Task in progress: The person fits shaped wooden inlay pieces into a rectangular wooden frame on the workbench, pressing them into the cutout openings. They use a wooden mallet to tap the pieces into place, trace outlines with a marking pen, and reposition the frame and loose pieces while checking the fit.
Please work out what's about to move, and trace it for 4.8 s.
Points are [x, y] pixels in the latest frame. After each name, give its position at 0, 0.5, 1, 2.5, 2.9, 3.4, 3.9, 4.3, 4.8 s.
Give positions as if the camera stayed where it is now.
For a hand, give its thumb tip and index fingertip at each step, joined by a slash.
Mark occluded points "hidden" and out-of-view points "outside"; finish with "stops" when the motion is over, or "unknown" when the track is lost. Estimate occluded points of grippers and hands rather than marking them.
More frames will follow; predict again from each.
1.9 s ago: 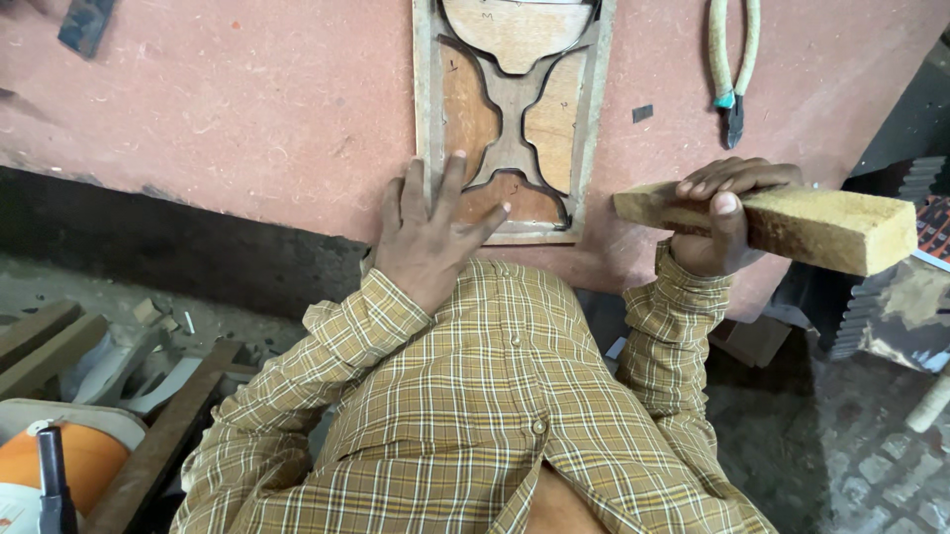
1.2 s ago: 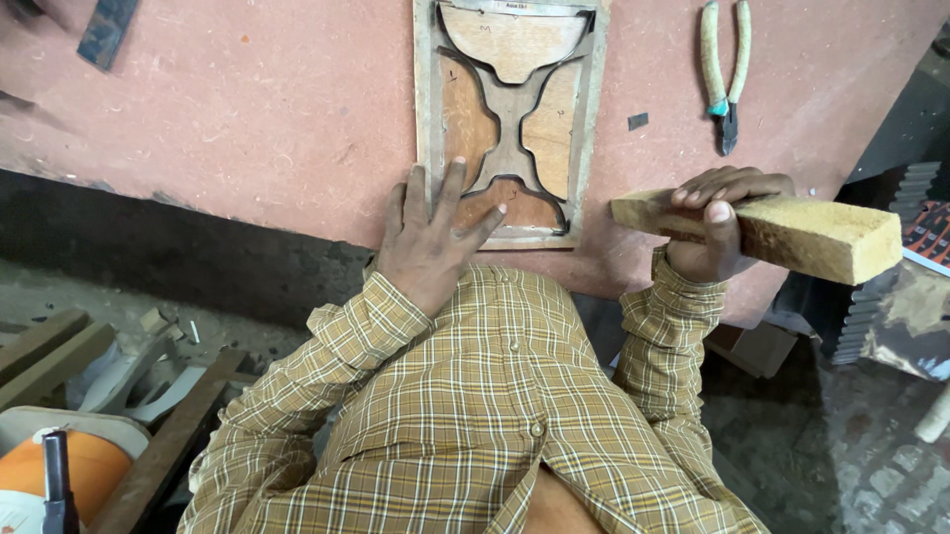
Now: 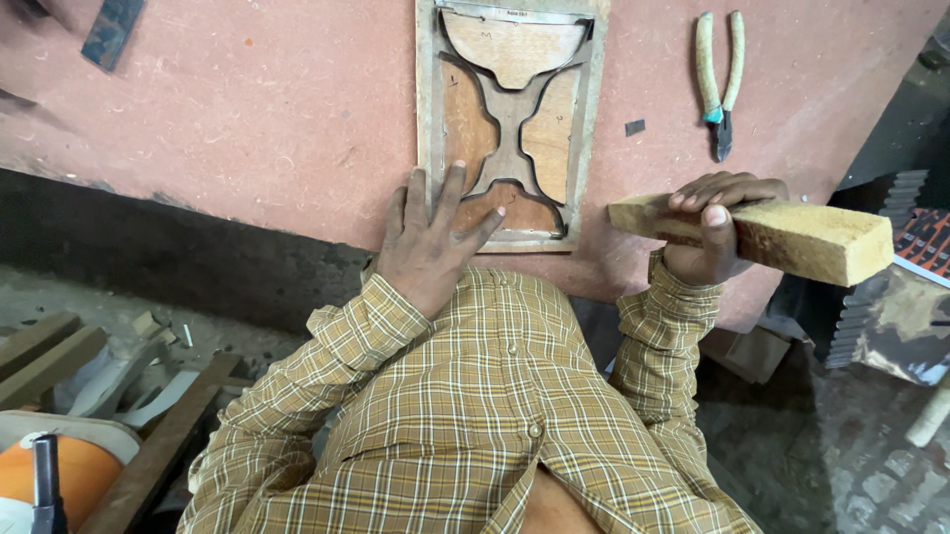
wooden block mallet: [754, 231] [755, 230] [734, 254] [773, 274] stops
left hand: [462, 249]/[500, 210] [463, 248]/[500, 212] [471, 102]/[524, 32] [459, 203]/[486, 144] [477, 214]/[492, 156] [469, 215]/[489, 169] [470, 217]/[486, 179] stops

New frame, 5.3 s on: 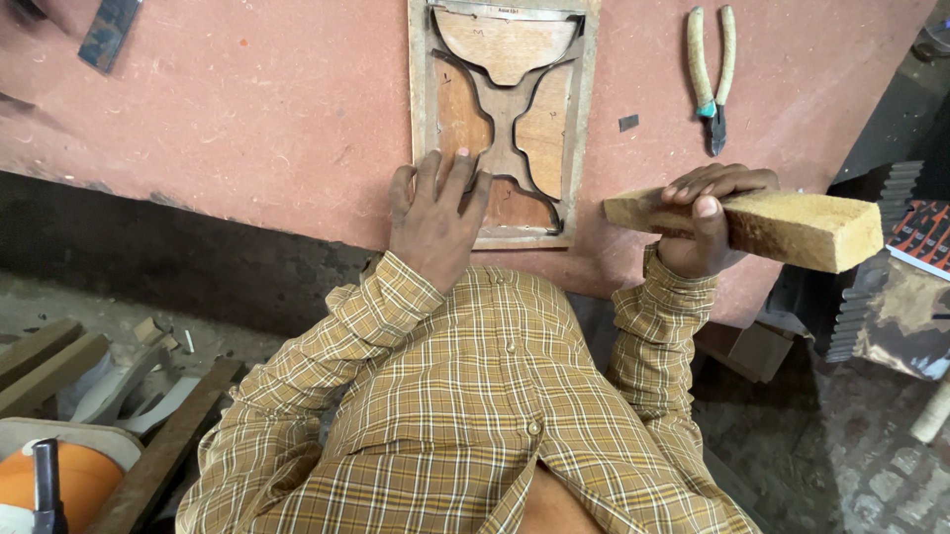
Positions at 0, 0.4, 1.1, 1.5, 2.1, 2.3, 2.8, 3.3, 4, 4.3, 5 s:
rectangular wooden frame: [502, 119] [502, 119] [502, 119] [503, 115] [514, 83] [519, 80] [515, 74] [512, 68] [512, 71] [516, 74] [512, 36]
wooden block mallet: [748, 223] [746, 221] [775, 112] [749, 185] stops
pliers with cream handles: [710, 88] [710, 88] [710, 88] [703, 69] [677, 186] [744, 214] [595, 180] [636, 176] [716, 218] [576, 170] [677, 133]
shaped wooden inlay piece: [509, 206] [509, 206] [509, 206] [497, 205] [522, 168] [526, 159] [514, 160] [517, 158] [520, 160] [509, 161] [511, 140]
shaped wooden inlay piece: [542, 131] [542, 131] [542, 131] [543, 130] [557, 78] [562, 71] [559, 67] [558, 62] [559, 64] [560, 65] [557, 35]
shaped wooden inlay piece: [505, 44] [505, 44] [505, 44] [511, 37] outside [520, 1] outside outside outside outside outside
shaped wooden inlay piece: [459, 114] [459, 114] [459, 114] [462, 123] [477, 89] [482, 81] [477, 77] [474, 75] [472, 77] [476, 76] [466, 33]
bent black metal strip: [503, 177] [503, 177] [503, 177] [498, 175] [523, 133] [528, 124] [524, 123] [521, 122] [522, 122] [524, 124] [516, 86]
bent black metal strip: [514, 132] [514, 132] [514, 132] [515, 129] [530, 81] [534, 72] [532, 69] [530, 67] [529, 68] [532, 70] [526, 35]
bent black metal strip: [503, 88] [503, 88] [503, 88] [507, 81] [515, 31] [520, 20] [517, 19] [512, 17] [512, 20] [516, 20] outside
bent black metal strip: [493, 129] [493, 129] [493, 129] [494, 125] [510, 82] [516, 73] [511, 72] [509, 72] [508, 73] [512, 74] [503, 35]
left hand: [468, 211]/[480, 170] [474, 263]/[481, 171] [456, 219]/[408, 164] [444, 207]/[412, 151] [457, 166]/[453, 131] [463, 170]/[447, 103] [456, 168]/[446, 100] [451, 164]/[437, 108] [457, 168]/[445, 113] [458, 168]/[446, 104] [442, 121]/[426, 52]
right hand: [705, 190]/[720, 186] [706, 189]/[722, 183] [719, 123]/[782, 123] [659, 79]/[732, 11] [728, 151]/[754, 167] [743, 193]/[775, 213] [648, 141]/[689, 168] [659, 140]/[700, 146] [771, 218]/[807, 230] [599, 118]/[644, 140] [681, 69]/[713, 80]

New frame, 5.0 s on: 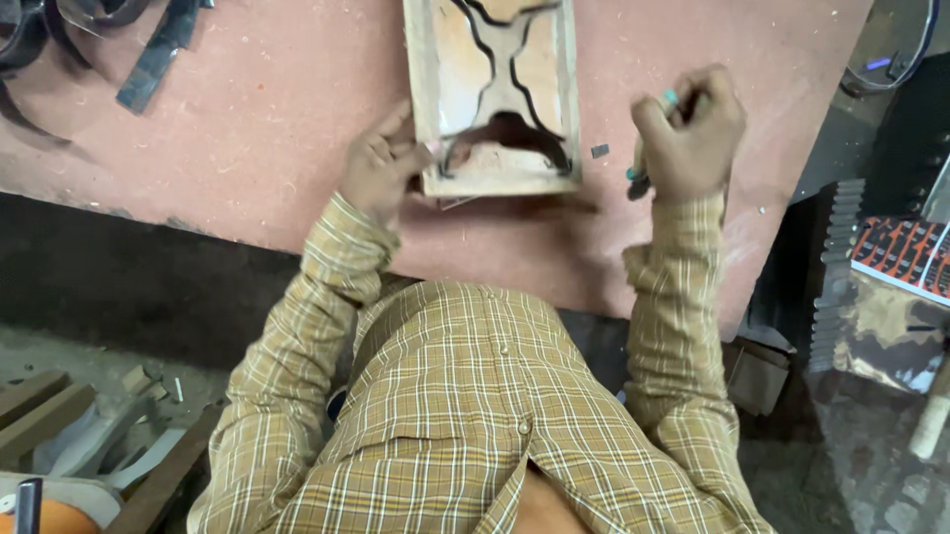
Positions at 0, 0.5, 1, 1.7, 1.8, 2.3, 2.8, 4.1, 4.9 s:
rectangular wooden frame: [500, 71] [474, 20] [448, 43] [448, 43] [448, 43] [447, 32] [436, 106] [418, 119] [359, 114]
pliers with cream handles: [646, 148] [645, 136] [645, 136] [645, 136] [645, 136] [645, 136] [638, 112] [603, 169] [613, 190]
shaped wooden inlay piece: [502, 162] [488, 175] [473, 212] [476, 214] [478, 217] [613, 97] [657, 13] stops
shaped wooden inlay piece: [539, 70] [518, 24] [491, 49] [491, 49] [491, 49] [488, 39] [475, 112] [518, 105] [518, 105]
shaped wooden inlay piece: [505, 7] hidden hidden hidden hidden hidden [440, 26] [414, 23] [347, 30]
shaped wooden inlay piece: [462, 67] [433, 28] [405, 50] [405, 50] [405, 50] [405, 41] [392, 104] [370, 114] [305, 113]
bent black metal strip: [505, 114] [482, 53] [457, 76] [480, 185] [481, 187] [642, 75] outside stops
bent black metal strip: [512, 70] [488, 12] [465, 35] [465, 35] [465, 35] [460, 28] [448, 115] [436, 123] [404, 152]
bent black metal strip: [500, 24] hidden hidden hidden hidden hidden [442, 72] [421, 74] [402, 50]
bent black metal strip: [493, 68] [462, 12] [433, 34] [433, 34] [433, 34] [435, 23] [422, 107] [408, 120] hidden
left hand: [440, 144]/[425, 88] [413, 81]/[400, 34] [392, 96]/[381, 81] [433, 208]/[436, 181] [443, 233]/[436, 190] [458, 190]/[439, 125] [436, 209]/[417, 172] [366, 153]/[364, 102] [395, 66]/[382, 61]
right hand: [645, 98]/[673, 107] [505, 192]/[523, 149] [508, 148]/[526, 133] [521, 210]/[535, 193] [503, 236]/[522, 198] [604, 129]/[640, 106] [614, 113]/[648, 61] [579, 161]/[609, 144] [430, 173]/[435, 149]

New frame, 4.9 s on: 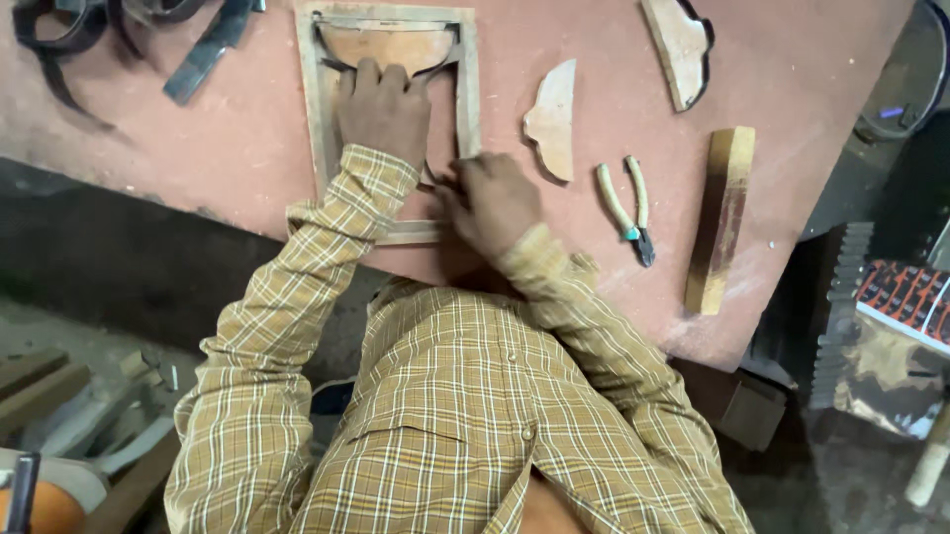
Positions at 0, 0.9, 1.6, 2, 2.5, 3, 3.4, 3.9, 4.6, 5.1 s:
rectangular wooden frame: [393, 131] [393, 131] [390, 126] [395, 148] [402, 186] [404, 174] [416, 173] [436, 197] stops
pliers with cream handles: [628, 214] [628, 214] [628, 214] [637, 204] [539, 190] [553, 178] [623, 173] [545, 159] [559, 169] [569, 164]
shaped wooden inlay piece: [386, 47] [386, 47] [380, 52] [445, 87] [469, 184] [469, 186] [480, 185] [464, 241] stops
shaped wooden inlay piece: [332, 126] [332, 126] [344, 115] [381, 98] [396, 150] [401, 137] [421, 134] [437, 153] [435, 164] [436, 165]
bent black metal strip: [429, 166] [489, 46] [530, 140] stops
bent black metal strip: [433, 70] [433, 70] [385, 89] [430, 112] [447, 185] [460, 183] [471, 182] [488, 190] stops
bent black metal strip: hidden [358, 86] [374, 127] [387, 152] [401, 180] [415, 171] [432, 170] [450, 188] stops
left hand: [426, 85]/[414, 79] [469, 77]/[471, 70] [392, 140]/[285, 89] [407, 159]/[355, 60] [337, 246]/[267, 209] [349, 234]/[327, 181] [366, 236]/[336, 176] [359, 195]/[362, 158] [377, 189]/[372, 137] [384, 182]/[382, 139]
right hand: [451, 187]/[458, 165] [492, 185]/[495, 171] [632, 176]/[673, 146] [619, 206]/[657, 168] [539, 181]/[578, 177] [597, 165]/[649, 152] [609, 167]/[647, 146] [548, 156]/[581, 147] [534, 154]/[587, 144] [516, 158]/[569, 146]

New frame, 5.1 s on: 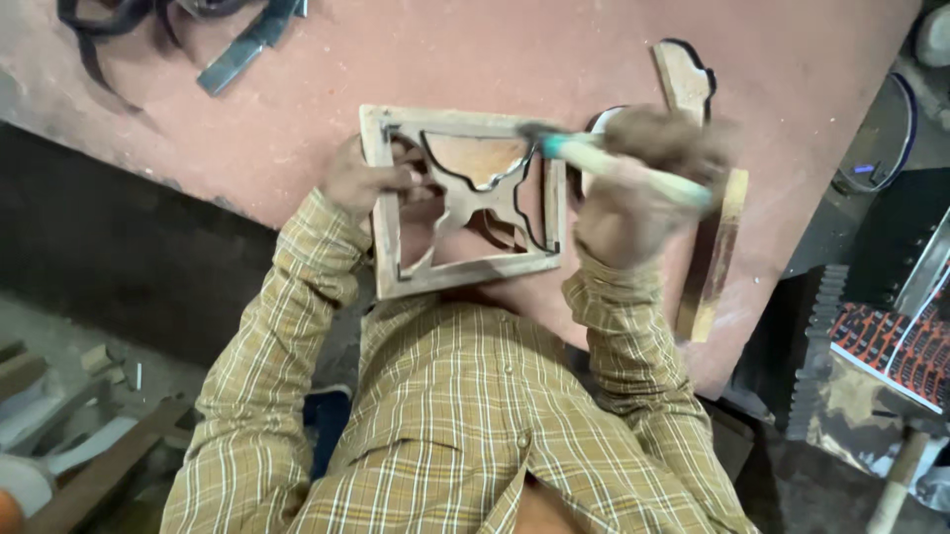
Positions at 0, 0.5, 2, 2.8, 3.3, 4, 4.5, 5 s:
rectangular wooden frame: [471, 197] [466, 195] [486, 173] [423, 104] [346, 198] [451, 161] stops
pliers with cream handles: [609, 163] [540, 154] [541, 129] [641, 268] stops
shaped wooden inlay piece: [497, 230] [497, 230] [497, 230] [497, 230] [574, 234] [565, 236] [544, 193] [586, 241]
shaped wooden inlay piece: [478, 159] [467, 153] [492, 137] [509, 64] stops
bent black metal strip: [517, 197] [519, 202] hidden hidden hidden [483, 173] [500, 211] [495, 194]
bent black metal strip: [482, 190] [478, 185] [499, 160] [407, 89] [310, 168] [435, 140] hidden hidden
left hand: [420, 174]/[422, 134] [427, 160]/[433, 118] [449, 131]/[453, 90] [279, 32]/[295, 1] [232, 115]/[260, 97] [436, 115]/[433, 78] [528, 146]/[503, 149] [508, 132]/[511, 125]
right hand: [561, 154]/[612, 147] [538, 152]/[588, 154] [530, 118]/[582, 108] [535, 237]/[573, 205] [554, 260]/[588, 241] [548, 264]/[583, 251] [520, 220]/[554, 206] [561, 258]/[592, 245]

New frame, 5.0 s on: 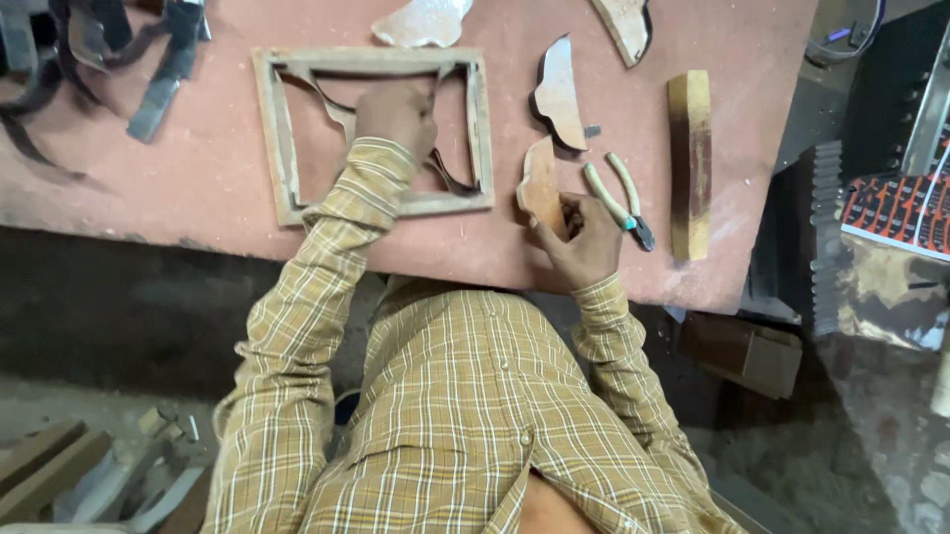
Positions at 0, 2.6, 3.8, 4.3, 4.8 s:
rectangular wooden frame: [374, 131] [374, 131] [440, 131] stops
shaped wooden inlay piece: [540, 188] [549, 204] stops
bent black metal strip: [442, 166] [525, 211] stops
right hand: [530, 213]/[559, 192] [543, 222]/[568, 185] [555, 219]/[566, 201] [570, 209]/[581, 194] [561, 198]/[570, 181]

